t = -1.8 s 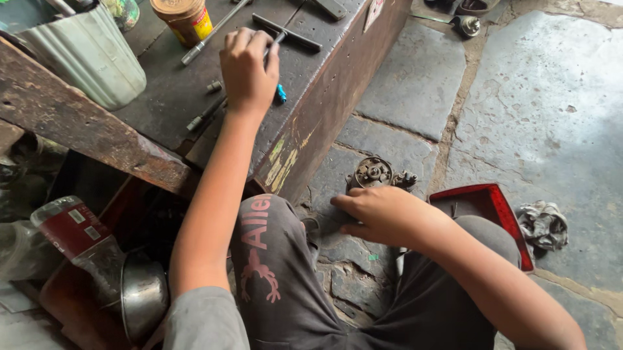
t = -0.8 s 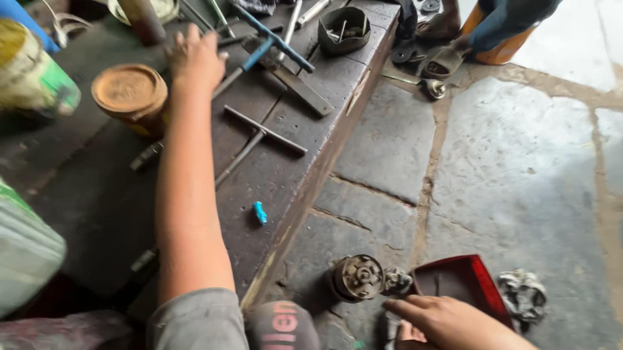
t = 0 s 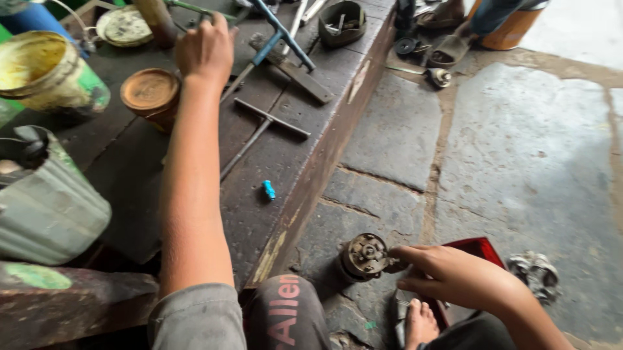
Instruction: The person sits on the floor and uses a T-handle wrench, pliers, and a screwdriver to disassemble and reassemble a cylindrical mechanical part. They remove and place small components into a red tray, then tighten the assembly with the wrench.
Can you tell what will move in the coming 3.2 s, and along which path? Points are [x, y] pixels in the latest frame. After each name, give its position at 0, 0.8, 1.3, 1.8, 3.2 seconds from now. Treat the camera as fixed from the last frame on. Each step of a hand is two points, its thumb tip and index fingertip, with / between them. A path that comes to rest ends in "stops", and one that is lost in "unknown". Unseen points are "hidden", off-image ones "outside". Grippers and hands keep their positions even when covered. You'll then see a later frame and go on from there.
long grey T-handle socket wrench: [206, 14] [368, 153] [564, 322] [489, 173] [439, 170]
left hand: [237, 19]/[217, 18] outside outside [511, 217]/[499, 172] [458, 185]/[494, 172]
right hand: [397, 286]/[386, 253] [417, 205]/[448, 166] [447, 277]/[449, 249] [400, 215]/[398, 206] [394, 211]/[385, 215]

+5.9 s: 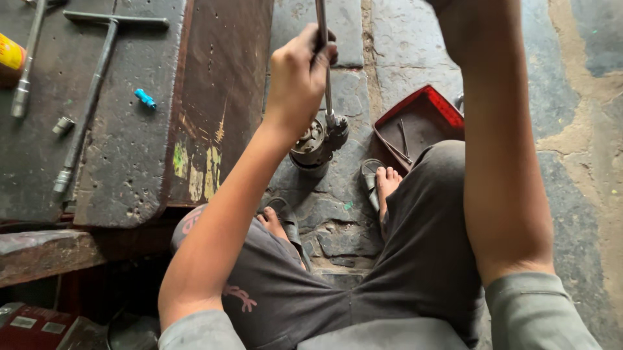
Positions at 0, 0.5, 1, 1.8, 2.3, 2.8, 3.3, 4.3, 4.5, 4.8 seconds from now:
long grey T-handle socket wrench: [323, 39] [327, 52] [330, 42] [292, 64] [186, 77] [69, 92] [78, 90] [100, 69] stops
left hand: [333, 44]/[327, 45] [336, 37]/[331, 40] [343, 48]/[340, 44] [272, 23]/[261, 32] unknown

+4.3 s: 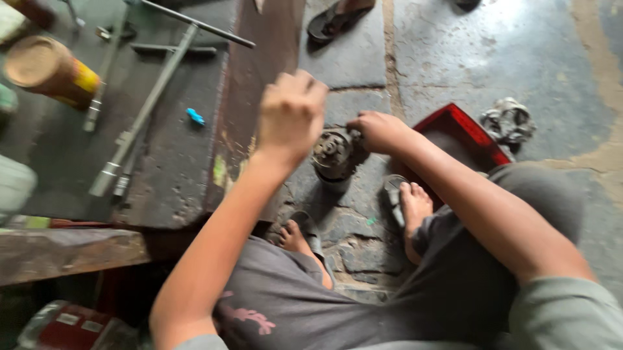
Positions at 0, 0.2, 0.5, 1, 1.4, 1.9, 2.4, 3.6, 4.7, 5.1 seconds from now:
left hand: [309, 103]/[311, 98] [350, 139]/[354, 134] [347, 148]/[358, 142] [353, 145]/[350, 138] [355, 140]/[352, 141] [367, 138]/[371, 120] [353, 148]/[347, 142] [366, 139]/[370, 141] [369, 137]/[355, 127] [267, 220]/[270, 218]
right hand: [363, 142]/[347, 127] [371, 122]/[349, 93] [382, 102]/[364, 83] [390, 121]/[372, 100] [368, 132]/[362, 111] [335, 144]/[332, 129] [338, 120]/[336, 105] [368, 118]/[363, 98] unknown

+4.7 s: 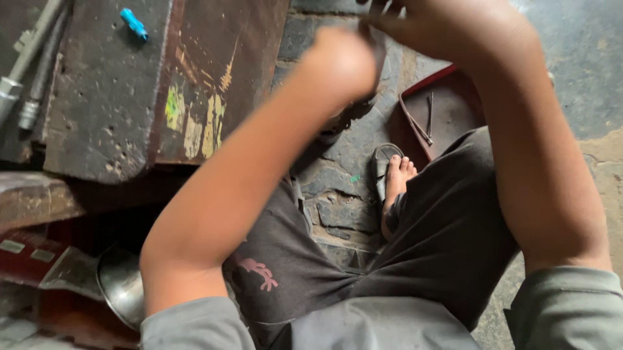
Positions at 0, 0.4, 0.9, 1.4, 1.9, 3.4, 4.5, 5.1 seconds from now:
left hand: [375, 84]/[360, 67] [242, 165]/[246, 162] [283, 145]/[289, 146] [246, 194]/[252, 195] [243, 168]/[244, 147] [354, 84]/[344, 70] [357, 84]/[361, 80] [352, 89]/[360, 72]

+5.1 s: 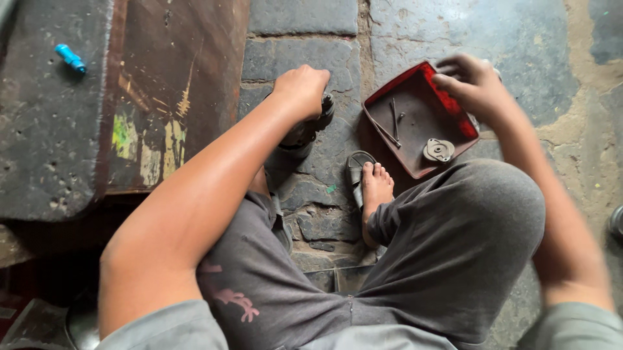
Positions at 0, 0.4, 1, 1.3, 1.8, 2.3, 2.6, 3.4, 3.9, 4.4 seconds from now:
cylindrical metal motor assembly: [300, 132] [299, 127] [292, 124] [287, 126] [301, 129] [302, 127] [303, 126] [294, 130] [296, 134] [304, 130]
left hand: [312, 103]/[318, 87] [313, 101]/[323, 79] [292, 120]/[294, 83] [294, 126]/[277, 55] [318, 109]/[315, 87] [316, 95]/[320, 88] [318, 88]/[319, 83] [311, 120]/[307, 88] [318, 98]/[321, 83] [314, 101]/[315, 84]
right hand: [429, 86]/[434, 68] [368, 112]/[357, 83] [325, 105]/[315, 89] [324, 101]/[318, 91] [341, 104]/[333, 77] [338, 109]/[340, 92] [329, 114]/[339, 100] [345, 105]/[338, 82] [342, 101]/[344, 90] [344, 106]/[343, 91]

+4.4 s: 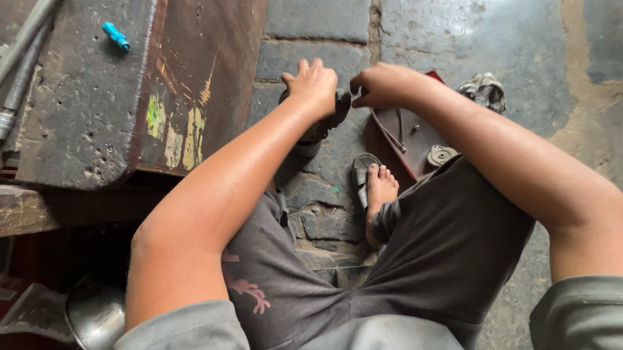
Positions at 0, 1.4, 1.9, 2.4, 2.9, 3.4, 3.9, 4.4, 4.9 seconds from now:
right hand: [354, 107]/[354, 93] [348, 102]/[351, 93] [343, 104]/[338, 87] [344, 104]/[337, 85] [345, 107]/[341, 83] stops

